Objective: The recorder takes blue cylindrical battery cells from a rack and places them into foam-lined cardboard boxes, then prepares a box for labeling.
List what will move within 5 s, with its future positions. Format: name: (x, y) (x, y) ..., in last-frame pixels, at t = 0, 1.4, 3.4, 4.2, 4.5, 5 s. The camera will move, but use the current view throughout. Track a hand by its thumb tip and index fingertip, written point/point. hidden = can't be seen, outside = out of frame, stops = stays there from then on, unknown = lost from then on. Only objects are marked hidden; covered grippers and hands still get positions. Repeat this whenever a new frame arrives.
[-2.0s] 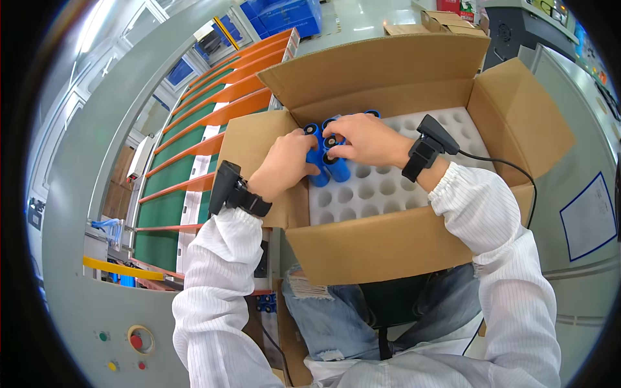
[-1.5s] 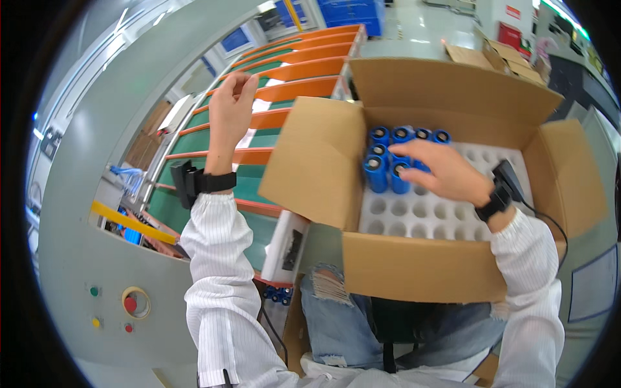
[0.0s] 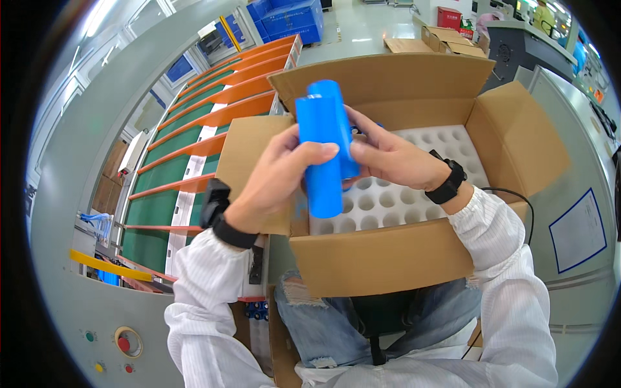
blue cylindrical battery cell: (320, 157) (367, 165) (361, 172) stops
blue cylindrical battery cell: (340, 126) (388, 165) (383, 168) stops
left hand: (320, 143)/(325, 129) (367, 175)/(362, 151) (269, 152)/(264, 154) (211, 150)/(211, 152) (200, 130)/(203, 123) (312, 135)/(287, 118)
right hand: (358, 136)/(334, 114) (384, 161)/(382, 144) (399, 116)/(402, 116) (394, 115)/(399, 117) (404, 116)/(407, 117) (425, 105)/(432, 80)

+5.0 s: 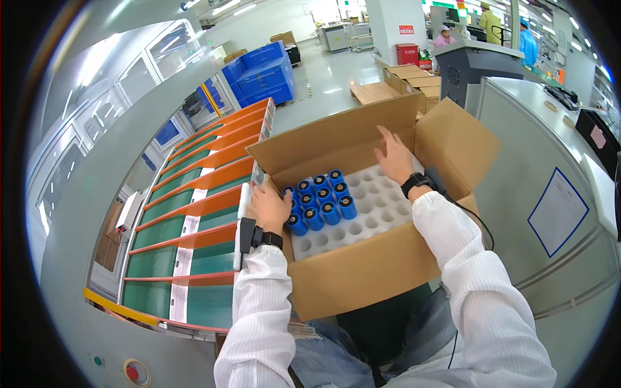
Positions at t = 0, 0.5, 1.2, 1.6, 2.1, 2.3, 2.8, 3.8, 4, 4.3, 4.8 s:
open cardboard box with foam insert: (359, 209) (362, 208) (375, 232) (370, 231) (356, 221) (369, 208) (393, 194) (364, 214) stops
left hand: (289, 190)/(268, 177) (297, 201)/(283, 195) (281, 200)/(273, 188) (312, 283)/(301, 274) (335, 289)/(330, 282) (332, 293)/(313, 284) (363, 287)/(334, 288) (282, 346)/(287, 335) (195, 290)/(196, 286) (194, 239)/(193, 237) (241, 210)/(234, 211)
right hand: (378, 149)/(381, 126) (374, 155)/(367, 119) (423, 228)/(437, 209) (412, 229)/(425, 202) (445, 248)/(444, 239) (440, 245)/(437, 240) (462, 237)/(457, 232) (556, 210)/(558, 203) (547, 211)/(545, 197) (353, 243)/(338, 224) (339, 202)/(342, 201)

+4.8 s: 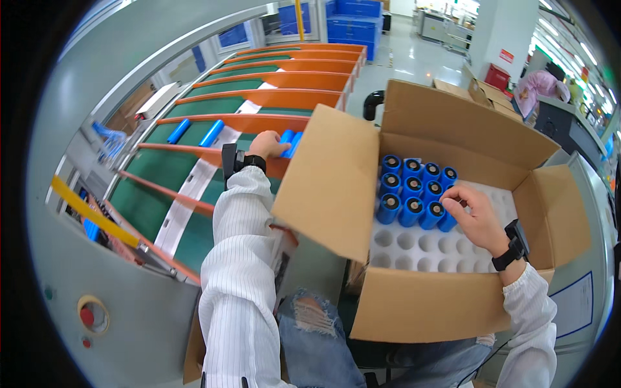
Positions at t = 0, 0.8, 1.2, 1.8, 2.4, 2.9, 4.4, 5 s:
blue cylindrical battery cell: (285, 142) (253, 138) (243, 90) (404, 197) (384, 219) (384, 221) (381, 235) (381, 235)
blue cylindrical battery cell: (296, 145) (266, 138) (262, 93) (437, 192) (413, 226) (410, 228) (408, 238) (408, 238)
blue cylindrical battery cell: hidden hidden hidden hidden hidden hidden (221, 87) (452, 221)
blue cylindrical battery cell: hidden hidden hidden hidden hidden hidden (250, 87) (489, 225)
left hand: (288, 146)/(278, 143) (292, 140)/(282, 143) (240, 81)/(251, 83) (429, 204)/(421, 204) (374, 218)/(382, 194) (387, 224)/(394, 195) (205, 73)/(237, 69) (457, 232)/(439, 214)
right hand: (447, 202)/(447, 202) (450, 199)/(453, 203) (461, 179)/(453, 177) (448, 193)/(424, 180) (419, 234)/(416, 207) (414, 233)/(414, 204) (443, 208)/(428, 169) (487, 247)/(475, 211)

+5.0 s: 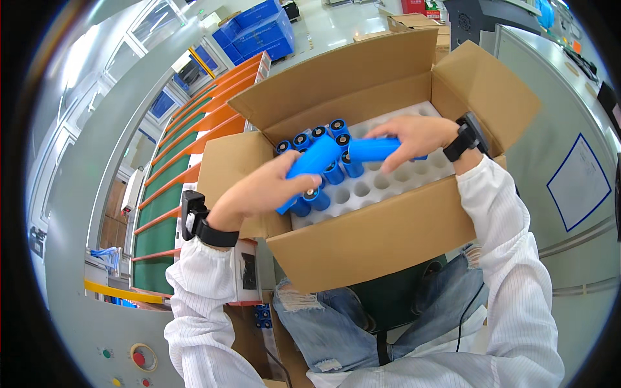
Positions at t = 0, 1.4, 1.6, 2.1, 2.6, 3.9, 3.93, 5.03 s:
blue cylindrical battery cell: (308, 172) (335, 191) stops
blue cylindrical battery cell: (384, 149) (356, 184) stops
blue cylindrical battery cell: hidden hidden hidden (165, 150) (332, 130) (425, 102) stops
left hand: (318, 178)/(312, 169) (240, 175)/(232, 174) (249, 169)/(241, 169) (164, 156)/(167, 153) (347, 139)/(333, 118) (343, 121)/(330, 109) (347, 125)/(333, 109) (388, 194)/(394, 158)
right hand: (384, 172)/(363, 144) (361, 202)/(342, 183) (355, 193)/(345, 177) (355, 105)/(357, 102) (338, 146)/(327, 101) (381, 114)/(382, 107) (370, 120)/(371, 114) (353, 189)/(352, 185)

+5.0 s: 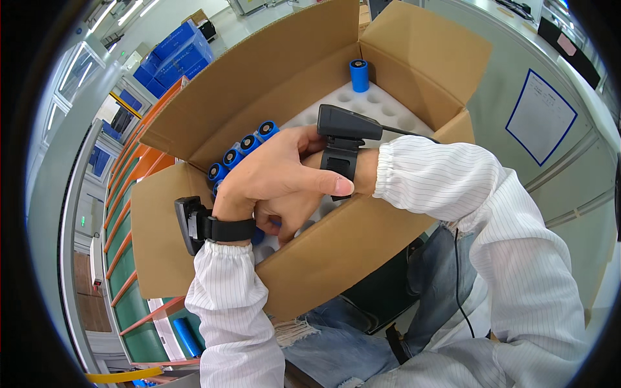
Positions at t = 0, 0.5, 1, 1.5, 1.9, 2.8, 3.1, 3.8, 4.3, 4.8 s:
left hand: (346, 189)/(340, 145) (362, 192)/(346, 146) (334, 202)/(337, 141) (343, 214)/(334, 133) (347, 195)/(355, 135) (175, 83)/(157, 94) (167, 131)/(159, 113) (226, 116)/(220, 109) (418, 235)/(371, 197) (231, 218)/(220, 184)
right hand: (304, 195)/(301, 190) (309, 196)/(306, 191) (294, 198)/(293, 192) (290, 206)/(290, 200) (285, 206)/(285, 200) (263, 78)/(283, 68) (294, 57)/(311, 55) (244, 98)/(273, 86) (279, 196)/(266, 185) (285, 150)/(281, 149)

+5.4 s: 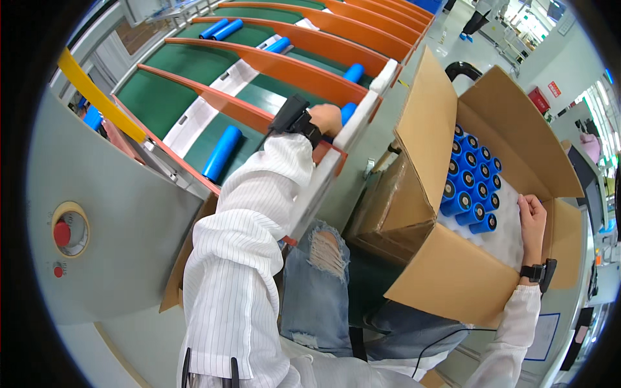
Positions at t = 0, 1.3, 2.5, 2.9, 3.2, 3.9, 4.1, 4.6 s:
blue cylindrical battery cell: hidden hidden hidden outside (567, 175) (449, 194) (438, 196) (436, 192)
blue cylindrical battery cell: hidden hidden hidden outside (574, 181) (476, 219) (456, 208) (450, 208)
left hand: (336, 134)/(325, 123) (213, 265)/(210, 267) (326, 68)/(316, 64) outside (586, 163)/(563, 169) (443, 210)/(440, 182) (428, 203)/(429, 181) (426, 208)/(425, 184)
right hand: (519, 195)/(518, 205) (516, 186)/(511, 190) (498, 206)/(499, 210) (511, 202)/(510, 197) (562, 206)/(550, 164) (484, 232)/(477, 213) (460, 218)/(460, 193) (448, 211)/(449, 196)

